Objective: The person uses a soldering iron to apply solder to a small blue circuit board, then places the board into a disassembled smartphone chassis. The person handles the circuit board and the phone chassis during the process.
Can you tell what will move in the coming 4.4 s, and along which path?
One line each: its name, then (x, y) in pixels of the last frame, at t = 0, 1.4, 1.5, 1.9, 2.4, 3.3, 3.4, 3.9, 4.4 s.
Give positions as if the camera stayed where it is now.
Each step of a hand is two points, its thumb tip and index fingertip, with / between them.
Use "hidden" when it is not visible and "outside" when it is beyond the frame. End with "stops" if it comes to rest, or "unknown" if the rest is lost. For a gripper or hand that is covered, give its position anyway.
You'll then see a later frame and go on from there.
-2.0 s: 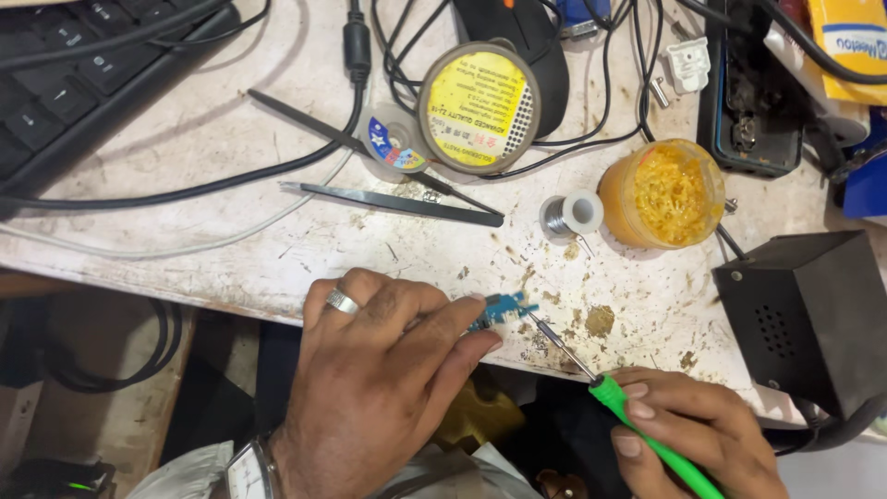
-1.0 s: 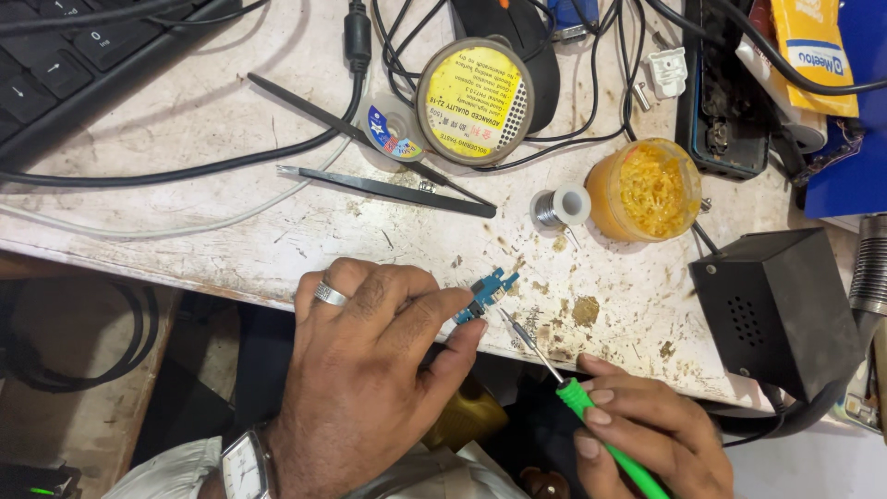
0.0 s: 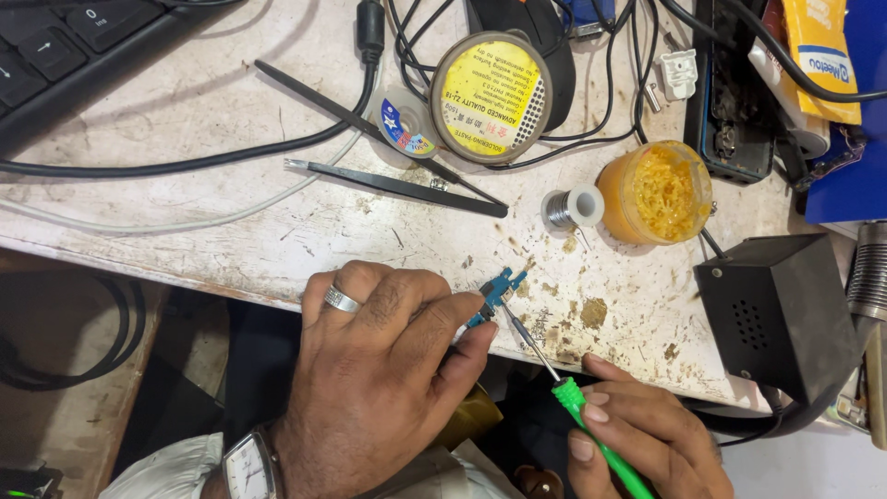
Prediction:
green-handled soldering iron: (578, 409) (621, 389) (617, 394) (562, 442) (553, 453) (549, 467) stops
small blue circuit board: (493, 295) (445, 321) (439, 325) (433, 332) (448, 342) (438, 356) (436, 357) (436, 363) (429, 362)
left hand: (483, 344)/(469, 304) (426, 376)/(414, 331) (423, 380)/(411, 335) (422, 384)/(407, 342) (441, 394)/(422, 353) (429, 413)/(409, 371) (427, 412)/(408, 373) (426, 420)/(408, 376) (421, 418)/(403, 378)
right hand: (578, 421)/(598, 416) (617, 398)/(630, 384) (617, 404)/(627, 393) (560, 450)/(576, 451) (548, 462)/(566, 462) (556, 475)/(561, 474) (550, 477)/(559, 472) (555, 483)/(564, 477) (558, 481)/(564, 475)

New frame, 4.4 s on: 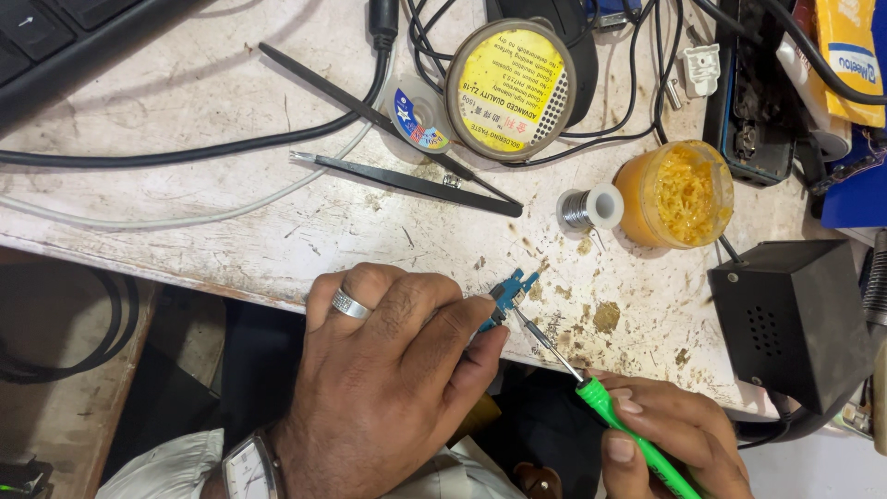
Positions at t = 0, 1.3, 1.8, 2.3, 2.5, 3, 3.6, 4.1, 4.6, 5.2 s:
green-handled soldering iron: (604, 408) (609, 431) (596, 424) (601, 438) (663, 419) (658, 406) (656, 408) (648, 407) (637, 409) (563, 453)
small blue circuit board: (504, 295) (503, 316) (502, 315) (500, 323) (495, 330) (484, 335) (482, 334) (473, 334) (464, 339) (455, 338)
left hand: (495, 349)/(480, 309) (493, 366)/(477, 329) (493, 369)/(478, 328) (490, 374)/(472, 334) (479, 369)/(470, 344) (466, 386)/(457, 349) (465, 384)/(456, 347) (458, 392)/(448, 352) (447, 393)/(436, 356) (448, 388)/(430, 350)
right hand: (615, 418)/(620, 412) (622, 441)/(632, 439) (603, 432)/(618, 426) (618, 444)/(626, 442) (671, 428)/(673, 421) (659, 412)/(669, 400) (657, 415)/(667, 405) (653, 417)/(662, 408) (641, 416)/(649, 407) (566, 458)/(582, 456)

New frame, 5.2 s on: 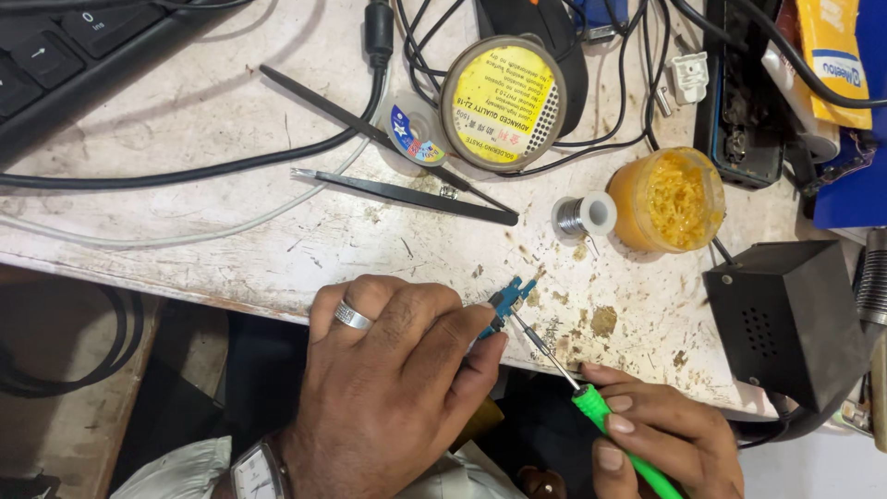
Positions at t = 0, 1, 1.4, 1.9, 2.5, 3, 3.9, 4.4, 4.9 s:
left hand: (497, 350)/(481, 313) (493, 360)/(477, 317) (492, 362)/(475, 318) (491, 365)/(474, 322) (490, 367)/(475, 324) (495, 367)/(480, 328) stops
right hand: (605, 420)/(621, 417) (603, 426)/(617, 418) (600, 423)/(614, 416) (601, 425)/(615, 416) (599, 427)/(614, 419) (624, 426)/(629, 414) (607, 430)/(619, 422) stops

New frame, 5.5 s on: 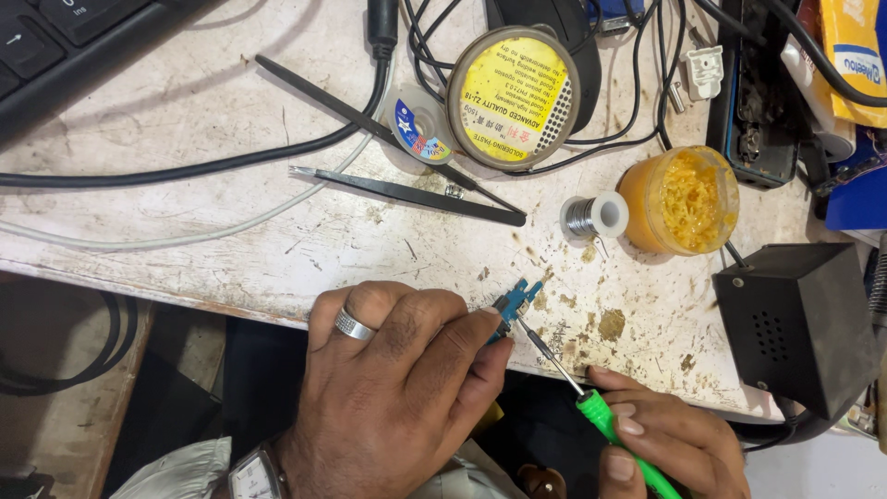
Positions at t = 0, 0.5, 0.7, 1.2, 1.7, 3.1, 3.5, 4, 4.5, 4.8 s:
green-handled soldering iron: (604, 419) (605, 424) (606, 420) (604, 419) (721, 426) (615, 410) (599, 401) (595, 399) (596, 401) (604, 406)
left hand: (503, 362)/(487, 321) (504, 361)/(488, 321) (505, 362)/(490, 322) (506, 360)/(491, 319) (495, 336)/(500, 295) (483, 330)/(491, 290) stops
right hand: (622, 428)/(629, 422) (629, 433)/(632, 425) (628, 426)/(630, 418) (627, 430)/(635, 420) (686, 448)/(705, 394) (610, 417)/(637, 400) (584, 417)/(608, 390) (585, 414)/(606, 387) (587, 415)/(608, 390) (597, 413)/(618, 392)

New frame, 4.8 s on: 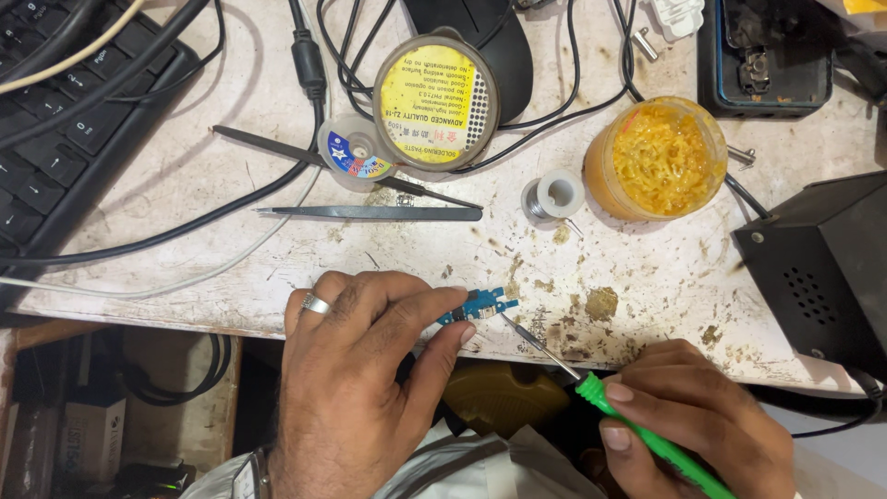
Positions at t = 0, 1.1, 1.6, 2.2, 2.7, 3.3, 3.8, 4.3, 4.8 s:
green-handled soldering iron: (608, 402) (603, 400) (602, 405) (594, 399) (599, 395) (601, 393) (602, 389) (625, 393) (746, 354)
small blue circuit board: (477, 304) (478, 303) (477, 299) (473, 297) (472, 294) (471, 293) (470, 291) (471, 291) (520, 351)
left hand: (460, 333)/(456, 296) (462, 331)/(457, 294) (465, 338)/(453, 297) (465, 339)/(455, 298) (467, 337)/(456, 296) (465, 337)/(452, 297) (463, 333)/(450, 292) (463, 330)/(450, 292) (486, 383)/(482, 365)
right hand: (604, 409)/(620, 386) (598, 409)/(616, 385) (597, 412)/(618, 395) (593, 409)/(612, 393) (599, 400)/(617, 378) (604, 396)/(627, 382) (604, 394)/(623, 374) (627, 397)/(641, 375) (640, 386)/(710, 381)

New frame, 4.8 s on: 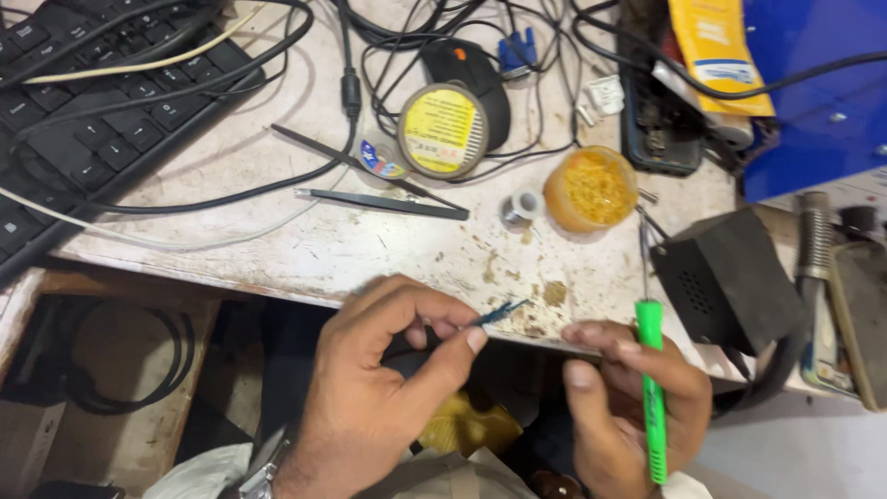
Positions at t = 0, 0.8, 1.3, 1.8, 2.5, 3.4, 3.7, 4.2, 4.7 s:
green-handled soldering iron: (650, 330) (654, 365) (714, 395) (726, 415) (674, 373) (624, 348) (607, 337) (615, 352) (627, 366)
small blue circuit board: (493, 316) (597, 423) (584, 422) (580, 420) (573, 413) (508, 339) (476, 291) (477, 298) (479, 290)
left hand: (466, 342)/(464, 326) (573, 460)/(562, 448) (561, 458)/(542, 450) (551, 443)/(541, 435) (563, 445)/(554, 421) (497, 353)/(497, 312) (478, 302)/(476, 264) (464, 310)/(466, 269) (460, 331)/(471, 314)
right hand: (580, 362)/(627, 350) (600, 425)/(664, 393) (658, 461)/(722, 413) (628, 436)/(704, 459) (620, 418)/(672, 401) (631, 389)/(611, 361) (623, 363)/(624, 324) (622, 361)/(624, 347) (636, 378)/(647, 357)

